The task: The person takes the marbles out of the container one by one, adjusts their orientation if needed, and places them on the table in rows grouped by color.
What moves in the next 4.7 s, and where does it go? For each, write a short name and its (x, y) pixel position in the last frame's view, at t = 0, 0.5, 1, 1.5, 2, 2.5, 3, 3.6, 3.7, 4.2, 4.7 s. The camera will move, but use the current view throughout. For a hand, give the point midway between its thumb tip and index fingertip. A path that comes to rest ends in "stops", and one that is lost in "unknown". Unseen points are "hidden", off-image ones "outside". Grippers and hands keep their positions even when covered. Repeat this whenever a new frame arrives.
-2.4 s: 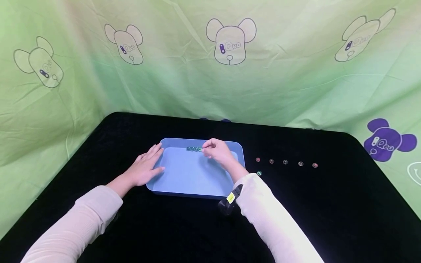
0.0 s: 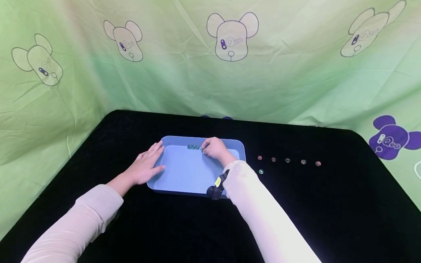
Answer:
green glass marble: (203, 149) (204, 149) (206, 149) (208, 149) (213, 151) (220, 156) (228, 159) (240, 163) (242, 164) (253, 167) (264, 171)
right hand: (214, 151) (215, 152) (218, 151) (219, 149) (224, 153) (231, 156) (239, 159) (251, 164) (252, 164) (264, 167) (275, 172)

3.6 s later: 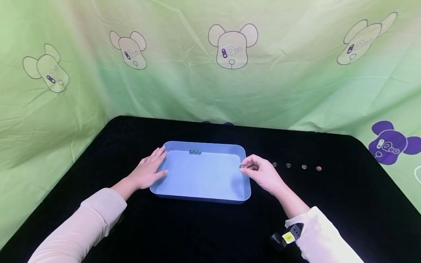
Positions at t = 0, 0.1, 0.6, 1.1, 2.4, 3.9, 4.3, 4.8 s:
green glass marble: (241, 167) (243, 168) (254, 171) (265, 175) (279, 177) (278, 179) hidden hidden
right hand: (252, 168) (253, 168) (265, 171) (276, 176) (291, 177) (291, 180) (282, 177) (268, 171)

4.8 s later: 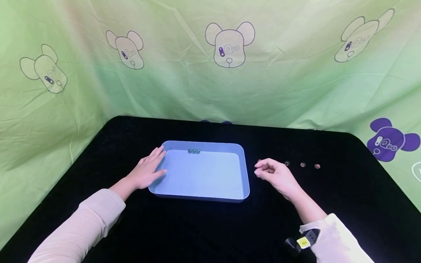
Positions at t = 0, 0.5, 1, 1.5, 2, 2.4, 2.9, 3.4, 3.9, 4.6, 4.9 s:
right hand: (266, 170) (249, 166) (238, 161) (227, 160) (221, 158) (216, 154) (212, 150) (210, 148) (210, 146) (209, 147) (209, 150)

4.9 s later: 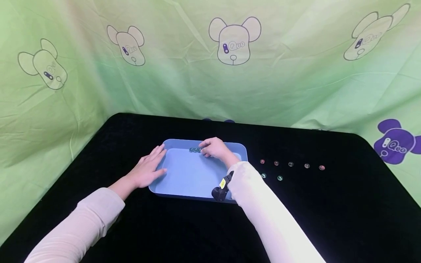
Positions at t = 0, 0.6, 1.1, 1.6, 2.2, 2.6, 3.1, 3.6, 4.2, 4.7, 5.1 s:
green glass marble: (199, 150) (199, 151) (202, 152) (203, 152) (206, 151) (208, 151) (208, 151) (214, 151) (222, 154) (229, 158) (236, 161)
right hand: (211, 150) (211, 151) (213, 153) (216, 155) (217, 152) (218, 151) (219, 151) (224, 151) (232, 155) (240, 159) (246, 163)

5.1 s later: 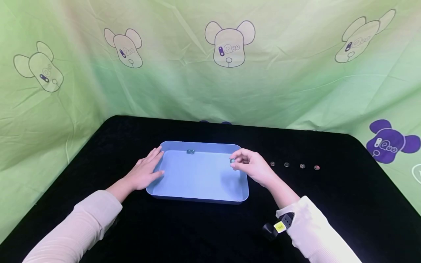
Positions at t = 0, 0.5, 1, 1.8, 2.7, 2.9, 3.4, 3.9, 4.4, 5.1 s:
green glass marble: (232, 161) (242, 165) (251, 170) (274, 176) (290, 181) stops
right hand: (242, 163) (252, 167) (261, 170) (283, 177) (301, 182) stops

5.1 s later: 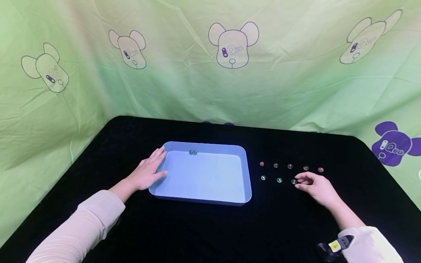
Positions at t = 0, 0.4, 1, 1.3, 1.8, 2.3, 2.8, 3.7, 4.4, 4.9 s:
right hand: (306, 182) (310, 182) (295, 184) (286, 181) (271, 171) (257, 165) (246, 159) (230, 149) (223, 143) (218, 142)

